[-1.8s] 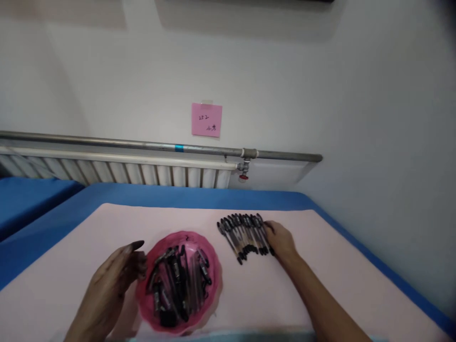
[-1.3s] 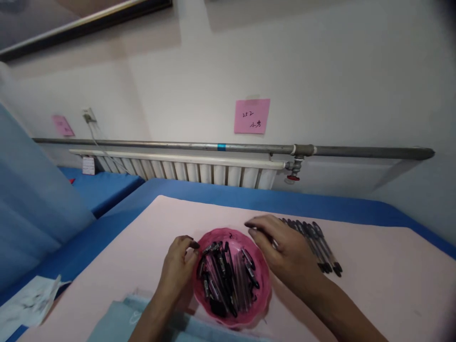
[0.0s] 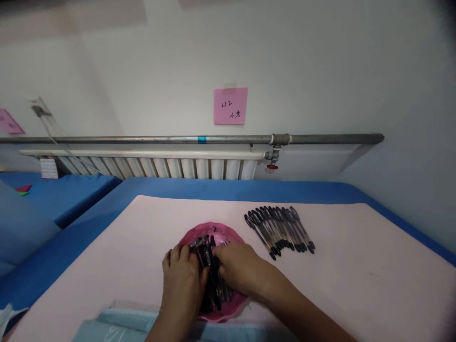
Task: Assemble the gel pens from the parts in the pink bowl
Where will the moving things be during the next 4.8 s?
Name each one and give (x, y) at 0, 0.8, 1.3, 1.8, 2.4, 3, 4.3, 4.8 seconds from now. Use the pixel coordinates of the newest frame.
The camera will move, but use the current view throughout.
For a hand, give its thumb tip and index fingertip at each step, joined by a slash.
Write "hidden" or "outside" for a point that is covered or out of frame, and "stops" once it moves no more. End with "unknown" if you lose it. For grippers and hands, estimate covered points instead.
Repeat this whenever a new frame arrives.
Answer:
clear gel pen barrel with refill: hidden hidden hidden (179, 238) (174, 239) (189, 244) (178, 242) (178, 244)
left hand: (203, 264)/(198, 257) (202, 265)/(200, 265) (198, 259)/(199, 266) (183, 237)/(186, 240) (172, 233)/(166, 236) (190, 239)/(189, 241) (184, 241)/(180, 242) (183, 242)/(180, 242)
right hand: (225, 265)/(218, 266) (223, 255)/(218, 260) (226, 256)/(222, 262) (221, 251)/(209, 244) (222, 260)/(209, 260) (214, 260)/(204, 261) (239, 253)/(227, 252) (230, 256)/(223, 259)

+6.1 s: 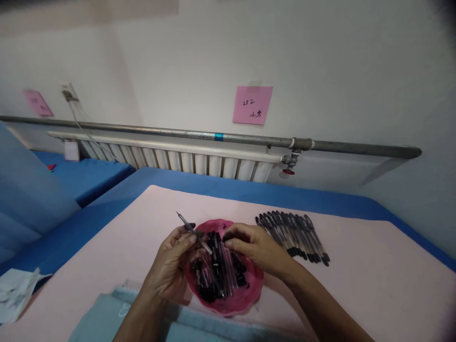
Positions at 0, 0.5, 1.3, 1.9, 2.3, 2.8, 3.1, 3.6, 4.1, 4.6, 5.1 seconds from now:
clear gel pen barrel with refill: (195, 233) (192, 231) (191, 232) (191, 231) (190, 233) (178, 229) (183, 232) (183, 231) (183, 232) (189, 232) (209, 241)
left hand: (200, 234)/(195, 228) (200, 235)/(192, 230) (199, 233)/(190, 231) (201, 233)/(192, 231) (200, 234)/(194, 232) (186, 227)/(185, 227) (191, 228)/(190, 229) (191, 230)/(190, 230) (191, 229)/(191, 229) (196, 232)/(195, 233) (213, 243)/(214, 247)
right hand: (228, 243)/(222, 243) (218, 248)/(212, 248) (216, 247)/(216, 250) (215, 248)/(215, 252) (214, 250)/(214, 256) (222, 243)/(215, 244) (215, 246)/(203, 246) (216, 244)/(211, 246) (215, 245)/(216, 245) (215, 246)/(213, 249) (231, 210)/(230, 208)

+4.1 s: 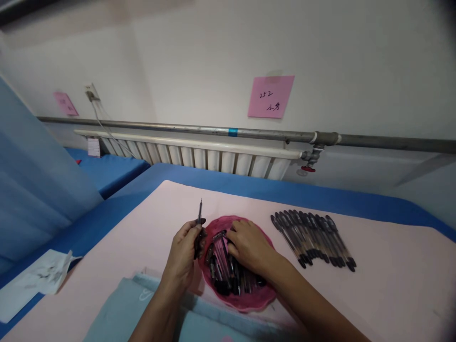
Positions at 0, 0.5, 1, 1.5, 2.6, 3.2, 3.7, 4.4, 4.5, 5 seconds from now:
clear gel pen barrel with refill: (199, 226) (205, 226) (225, 237) (223, 238) (204, 229) (192, 232) (194, 230) (200, 233) (202, 231) (219, 240)
black rubber pen grip: hidden hidden (244, 211) (234, 221) (207, 215) (196, 214) (198, 213) (205, 217) (207, 216) (224, 227)
left hand: (206, 223)/(206, 224) (212, 227)/(210, 228) (229, 238)/(229, 243) (228, 238)/(228, 243) (207, 221)/(209, 227) (195, 218)/(200, 221) (198, 218)/(200, 222) (206, 222)/(206, 229) (207, 223)/(206, 230) (223, 230)/(219, 241)
right hand: (229, 241)/(230, 241) (229, 242)/(227, 245) (248, 206)/(246, 204) (236, 220)/(236, 212) (253, 213)/(250, 212) (244, 225)/(238, 227) (237, 245)/(227, 250) (230, 239)/(224, 241) (229, 235)/(222, 236) (236, 213)/(235, 210)

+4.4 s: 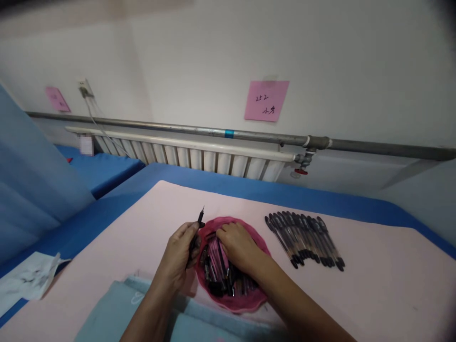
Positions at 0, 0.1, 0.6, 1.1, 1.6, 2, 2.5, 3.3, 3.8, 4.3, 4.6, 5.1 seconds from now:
clear gel pen barrel with refill: (195, 234) (197, 232) (214, 241) (216, 242) (214, 245) (217, 241) (217, 241) (218, 242) (217, 238) (191, 224) (196, 228) (207, 236)
black rubber pen grip: (200, 218) (202, 217) (219, 228) (221, 229) (221, 230) (222, 229) (222, 230) (222, 231) (221, 231) (193, 214) (200, 216) (214, 229)
small metal pen tip cone: hidden hidden (229, 214) (227, 218) (226, 220) (226, 220) (226, 220) (226, 222) (226, 224) (196, 206) (202, 209) (218, 224)
left hand: (201, 223)/(201, 230) (203, 224)/(201, 231) (218, 231)/(214, 242) (219, 232)/(217, 241) (219, 234)/(215, 244) (222, 233)/(221, 240) (221, 232)/(221, 240) (222, 234)/(221, 243) (218, 238)/(222, 236) (195, 222)/(195, 224) (200, 223)/(198, 224) (214, 234)/(213, 236)
right hand: (225, 240)/(219, 242) (225, 236)/(217, 237) (231, 214)/(231, 211) (229, 218)/(229, 213) (228, 221)/(227, 213) (227, 220)/(222, 215) (227, 221)/(227, 221) (226, 224)/(227, 222) (227, 224)/(227, 224) (220, 232)/(212, 230) (209, 259)/(202, 260) (239, 217)/(230, 212)

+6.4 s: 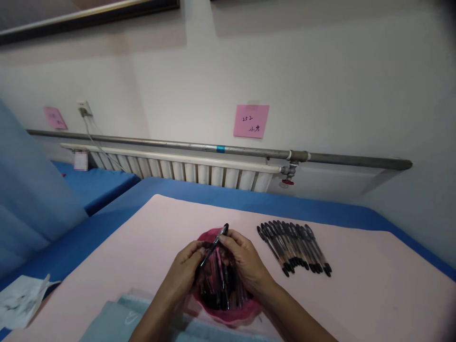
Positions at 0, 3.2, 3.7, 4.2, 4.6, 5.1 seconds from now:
right hand: (218, 236)/(217, 239) outside outside outside outside (310, 278)/(300, 275)

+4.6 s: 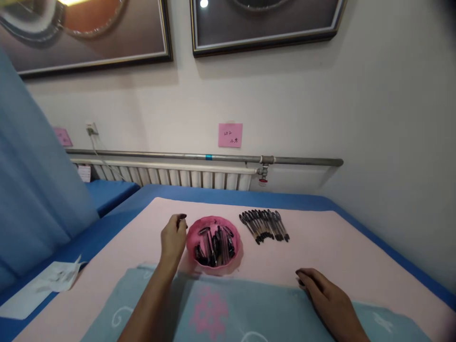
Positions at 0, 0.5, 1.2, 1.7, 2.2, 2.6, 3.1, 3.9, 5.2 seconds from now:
empty clear pen barrel: hidden hidden (198, 223) (196, 221) (197, 221) (205, 223) (212, 226) (203, 221) (196, 220)
black ink refill: hidden hidden hidden hidden hidden (228, 202) (226, 200) (204, 213) (195, 211)
left hand: (182, 219)/(186, 216) (205, 231)/(205, 232) (200, 227)/(200, 234) (199, 219)/(198, 225) (199, 220)/(199, 224) (206, 226)/(209, 227) (211, 229)/(215, 227) (205, 221)/(207, 218) (197, 217)/(199, 215)
right hand: (299, 273)/(295, 273) (268, 235)/(264, 237) (214, 233)/(212, 236) (209, 239)/(209, 239) (210, 234)/(210, 236) (227, 199)/(228, 200) (228, 195)/(231, 195) (220, 204)/(218, 205) (228, 247)/(226, 251)

